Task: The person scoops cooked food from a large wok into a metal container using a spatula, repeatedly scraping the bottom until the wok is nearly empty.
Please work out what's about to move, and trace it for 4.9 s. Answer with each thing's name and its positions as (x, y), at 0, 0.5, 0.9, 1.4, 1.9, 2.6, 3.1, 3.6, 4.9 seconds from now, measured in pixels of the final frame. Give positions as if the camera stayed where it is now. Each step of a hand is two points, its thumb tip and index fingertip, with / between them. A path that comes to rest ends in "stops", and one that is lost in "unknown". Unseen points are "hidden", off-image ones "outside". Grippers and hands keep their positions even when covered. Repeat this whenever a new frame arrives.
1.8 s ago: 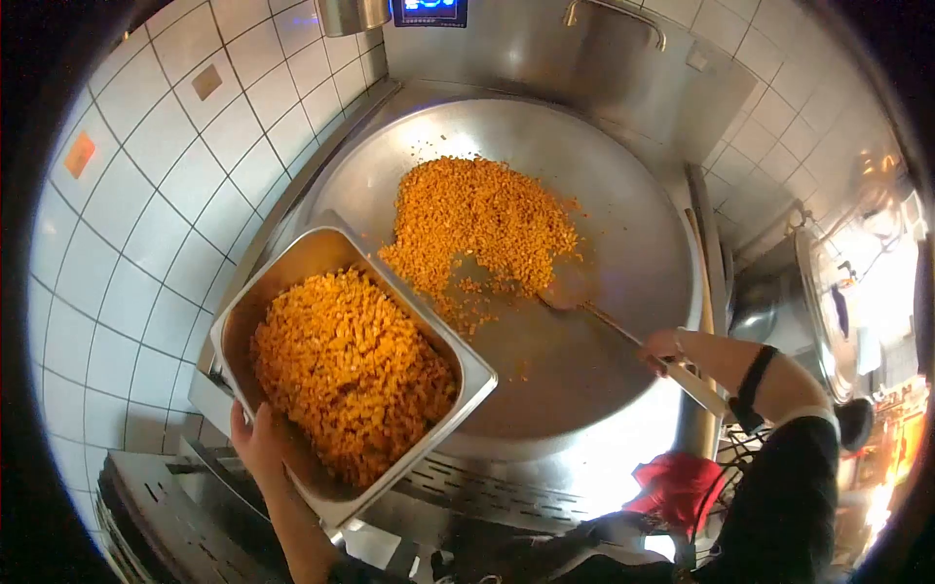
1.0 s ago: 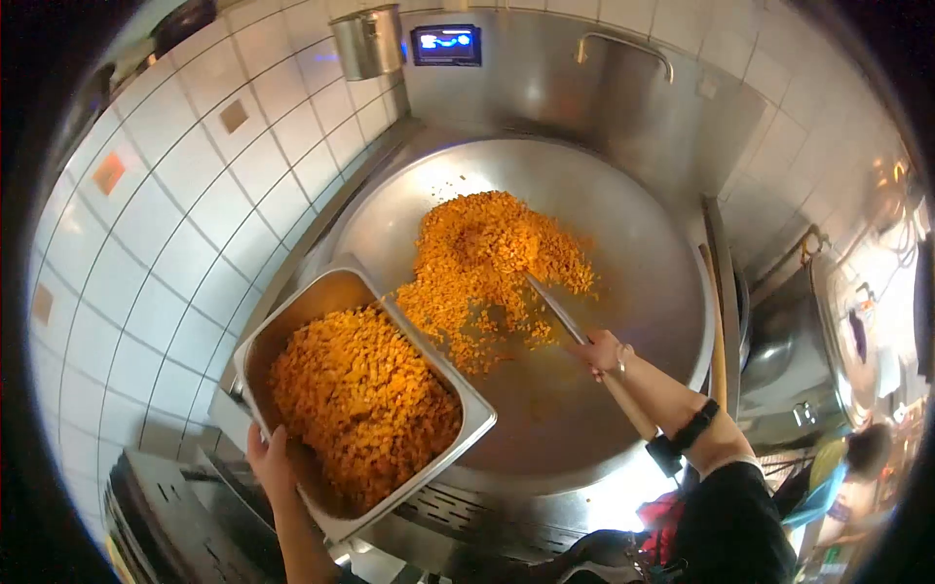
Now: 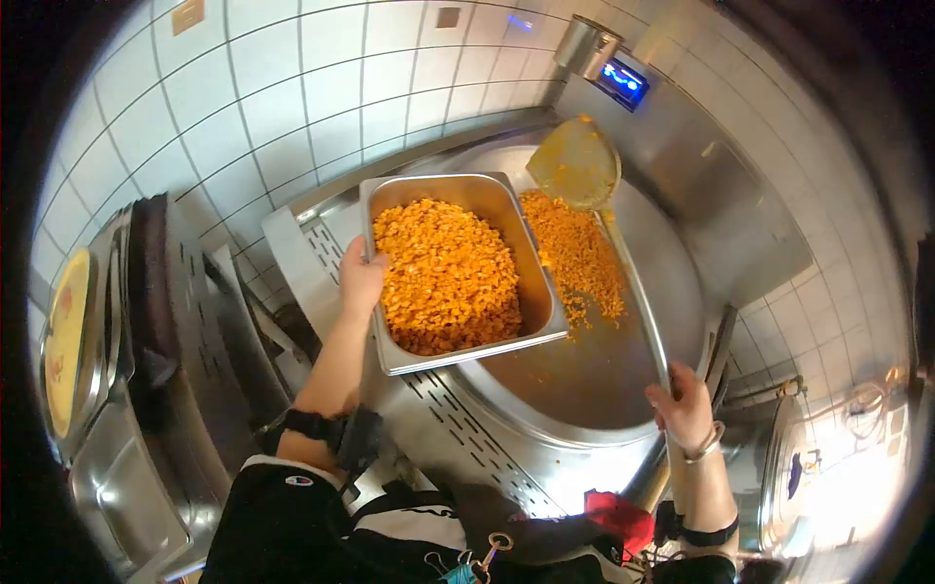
long-handled metal spatula: (625, 263) (621, 327) (640, 316) (627, 322) (607, 295) (609, 288) (643, 386) (541, 339) (633, 296)
right hand: (652, 391)/(658, 370) (641, 451)/(641, 435) (650, 435)/(659, 417) (645, 447)/(655, 424) (636, 413)/(645, 389) (652, 408)/(661, 381) (653, 419)/(657, 430) (545, 356)/(545, 366) (650, 390)/(651, 398)

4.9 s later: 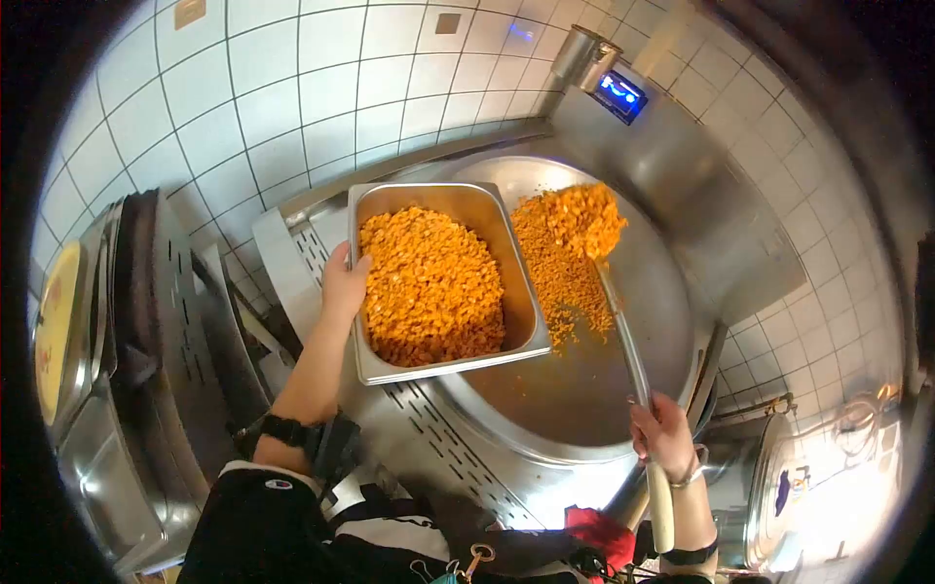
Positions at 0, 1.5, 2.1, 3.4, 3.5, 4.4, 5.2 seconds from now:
long-handled metal spatula: (618, 314) (553, 357) (567, 312) (518, 287) (513, 292) (626, 344) (576, 351)
right hand: (632, 410)/(634, 418) (551, 379)/(553, 387) (564, 335)/(565, 342) (573, 393)/(576, 352) (574, 403)/(575, 362) (637, 465)/(631, 438) (574, 373)/(575, 384)

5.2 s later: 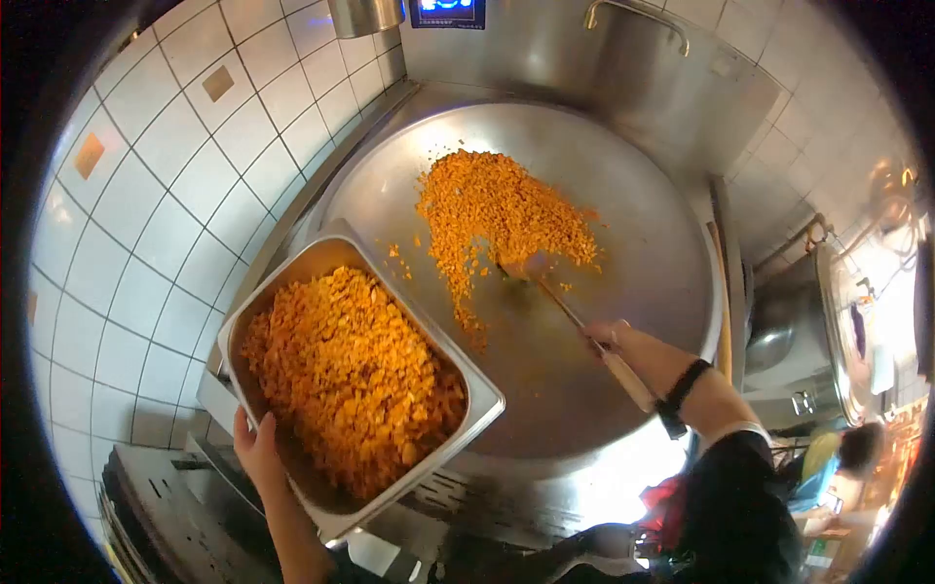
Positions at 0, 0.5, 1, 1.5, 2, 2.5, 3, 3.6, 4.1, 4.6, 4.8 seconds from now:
long-handled metal spatula: (570, 312) (525, 265) (554, 297) (457, 425) (595, 373) (689, 350) (535, 248) (565, 291) (427, 423) (430, 437) (431, 434)
rectangular steel food pan: (358, 377) (355, 373) (349, 372) (333, 388) (347, 383) (359, 376) (358, 377) (350, 378) (344, 378) (348, 364) (354, 340)
left hand: (265, 416)/(253, 397) (268, 418)/(254, 396) (260, 403)/(251, 397) (252, 410)/(246, 400) (268, 412)/(244, 399) (269, 410)/(249, 397) (265, 416)/(253, 396) (265, 411)/(242, 396) (268, 407)/(260, 399) (270, 405)/(260, 397) (278, 389)/(264, 377)
right hand: (579, 339)/(587, 349) (527, 288)/(534, 299) (599, 379)/(609, 381) (606, 528)/(597, 494) (664, 502)/(653, 474) (695, 371)/(700, 379) (548, 273)/(554, 281) (601, 357)/(607, 363) (557, 517)/(552, 485) (533, 527)/(536, 490) (527, 527)/(532, 486)

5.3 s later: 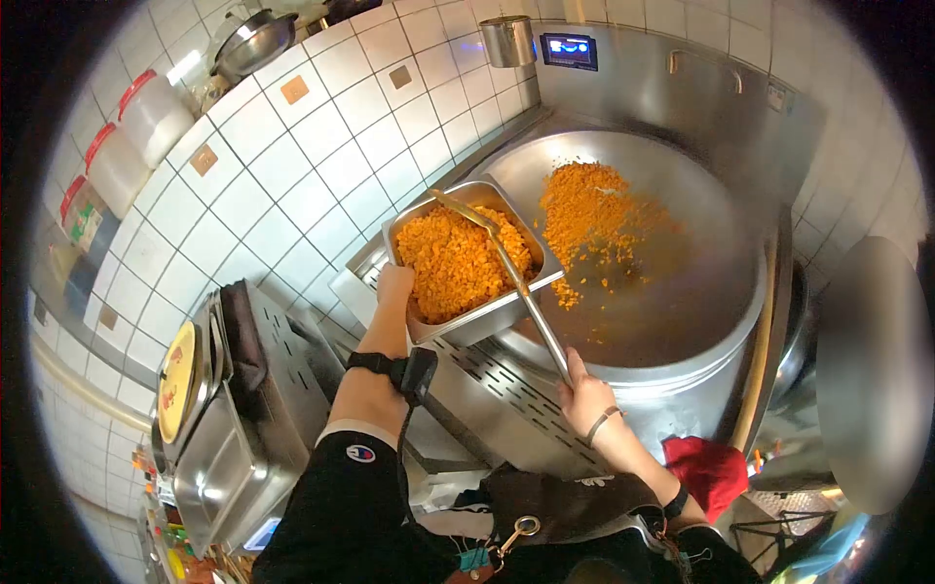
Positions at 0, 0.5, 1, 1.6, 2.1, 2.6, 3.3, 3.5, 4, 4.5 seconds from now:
long-handled metal spatula: (522, 289) (504, 292) (491, 281) (500, 281) (508, 286) (478, 315) (470, 343) stops
rectangular steel food pan: (469, 260) (470, 257) (469, 253) (469, 257) (478, 255) (443, 300) (430, 308) (434, 306) (432, 310) (420, 317)
left hand: (405, 268)/(395, 273) (400, 265)/(394, 270) (401, 268)/(397, 269) (402, 263)/(393, 263) (412, 253)/(400, 232) (373, 316)/(357, 298) (366, 307)/(370, 312) (375, 305)/(374, 306) (377, 301)/(377, 310) (381, 309)/(390, 305)
right hand: (563, 384)/(573, 347) (548, 382)/(540, 355) (535, 376)/(528, 351) (542, 373)/(536, 347) (544, 377)/(538, 358) (540, 417)/(534, 389) (529, 435)/(524, 420) (530, 435)/(523, 416) (530, 436)/(524, 406) (530, 437)/(523, 406)

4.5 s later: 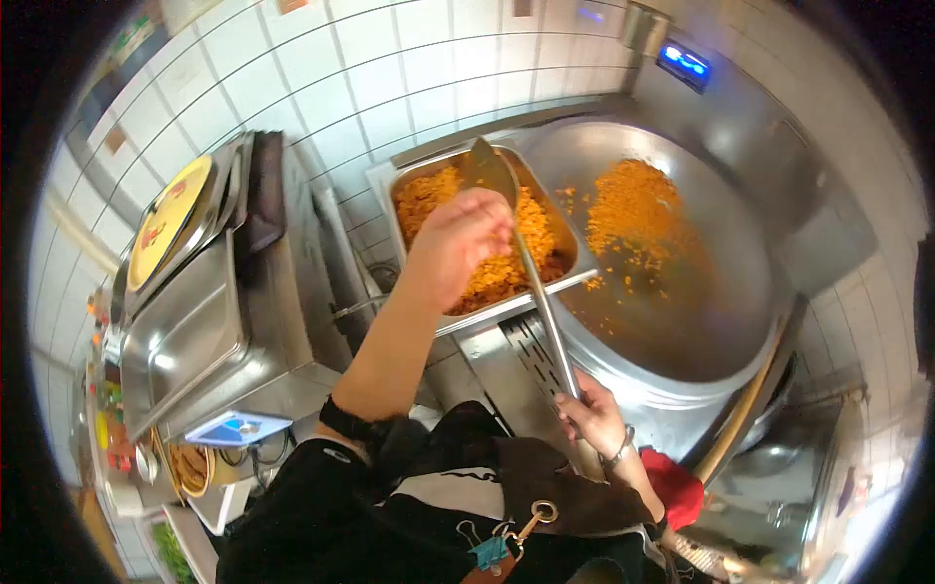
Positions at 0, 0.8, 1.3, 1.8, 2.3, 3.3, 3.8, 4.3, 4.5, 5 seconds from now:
long-handled metal spatula: (535, 282) (528, 253) (540, 297) (570, 272) (545, 283) (554, 343) (497, 284) (527, 269) (542, 265) (540, 263)
left hand: (490, 209)/(499, 209) (666, 357)/(684, 356) (457, 412)/(464, 403) (421, 353)/(424, 356) (421, 255)/(393, 239) (411, 253)/(401, 242) (417, 257)/(401, 241) stops
right hand: (559, 400)/(558, 366) (557, 402)/(552, 385) (560, 402)/(556, 374) (600, 367)/(607, 333) (631, 406)/(628, 351) (641, 473)/(627, 429) (563, 395)/(552, 349) (557, 361)/(551, 325) (570, 355)/(567, 322) (573, 356)/(575, 320)

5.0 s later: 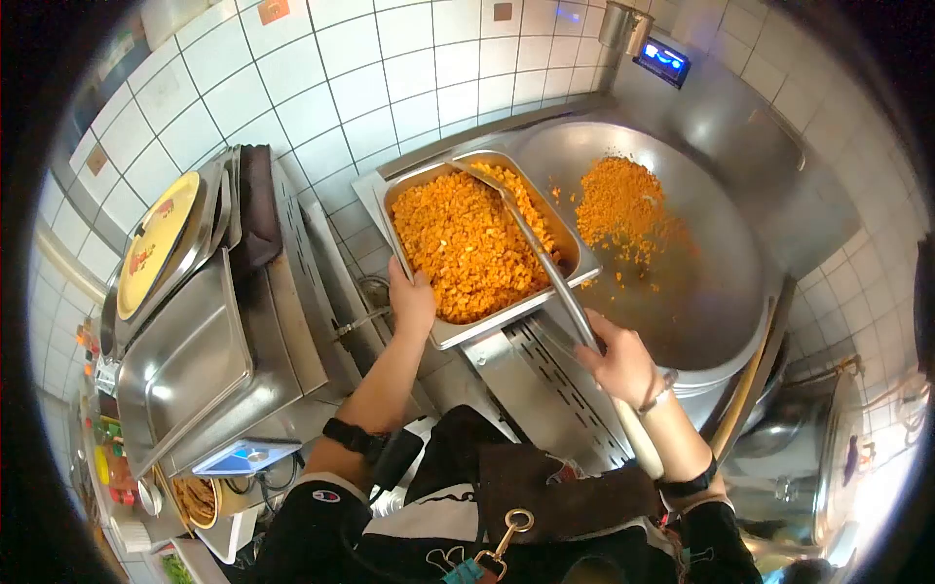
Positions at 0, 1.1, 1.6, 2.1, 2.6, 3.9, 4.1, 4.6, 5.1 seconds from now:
long-handled metal spatula: (548, 266) (691, 236) (703, 339) (608, 269) (622, 237) (608, 262) (624, 252) (687, 334) (651, 294)
rectangular steel food pan: (479, 244) (479, 244) (485, 244) (494, 241) (508, 225) (481, 235) (482, 238) (484, 237) (499, 231)
right hand: (587, 355)/(585, 319) (714, 368)/(708, 323) (709, 346)/(712, 358) (608, 284)/(608, 291) (617, 254)/(616, 258) (667, 374)/(670, 329) (671, 383)/(675, 340) (702, 359)/(697, 351) (655, 319)/(655, 316)

